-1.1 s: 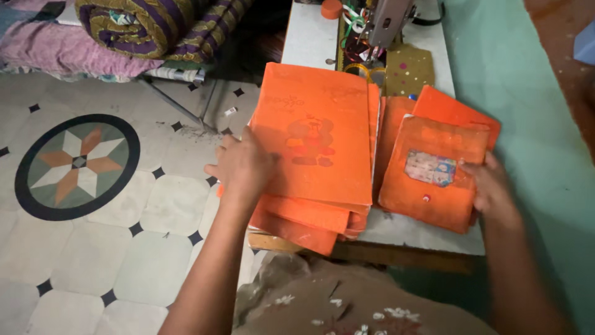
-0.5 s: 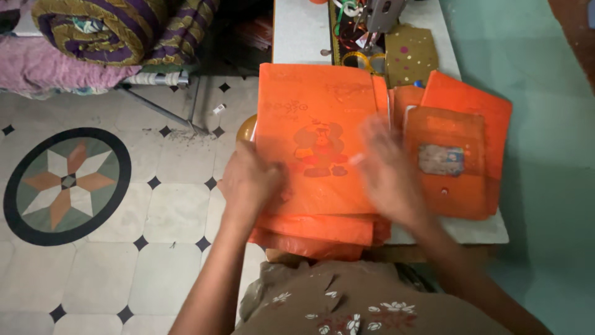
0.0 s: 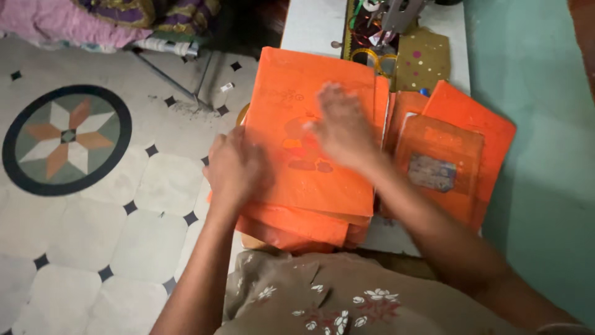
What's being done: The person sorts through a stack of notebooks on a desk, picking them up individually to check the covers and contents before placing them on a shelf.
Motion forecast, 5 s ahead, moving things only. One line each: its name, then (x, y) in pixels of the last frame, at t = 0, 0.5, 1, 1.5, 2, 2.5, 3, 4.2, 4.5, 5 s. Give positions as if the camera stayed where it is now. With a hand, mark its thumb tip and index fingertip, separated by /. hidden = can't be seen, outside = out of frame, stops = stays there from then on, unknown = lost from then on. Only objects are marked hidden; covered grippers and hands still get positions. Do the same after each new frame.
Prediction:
large orange-covered Telugu notebook with rose label: (311, 133) (309, 134) (311, 137) (314, 138) (359, 143) (344, 188) (337, 186) (271, 181) (184, 242) outside
left hand: (257, 150)/(242, 133) (259, 147)/(241, 131) (262, 149)/(243, 132) (259, 148)/(243, 132) (252, 153)/(257, 121) (307, 201)/(303, 162) (298, 193)/(289, 161) (235, 212)/(210, 178) outside/(71, 290) unknown
right hand: (308, 126)/(323, 91) (316, 99)/(326, 70) (268, 77)/(272, 53) (293, 188)/(297, 147) (426, 169)/(412, 138) (310, 118)/(306, 89) (313, 114)/(321, 89) (335, 209)/(331, 167) (343, 222)/(307, 186) outside

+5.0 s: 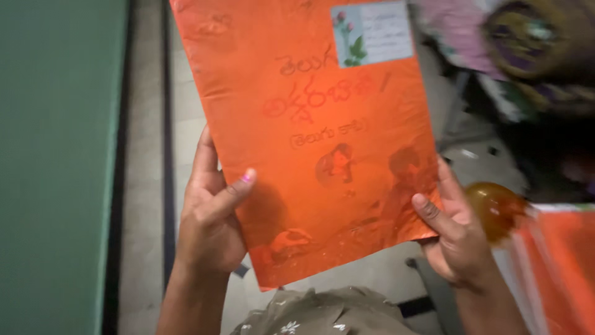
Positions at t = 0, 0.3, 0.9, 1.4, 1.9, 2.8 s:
large orange-covered Telugu notebook with rose label: (311, 126) (157, 158) outside outside outside outside
left hand: (252, 173)/(232, 115) (85, 258)/(15, 179) outside outside unknown
right hand: (415, 196)/(413, 152) (306, 179)/(296, 138) (161, 183)/(129, 140) outside outside outside

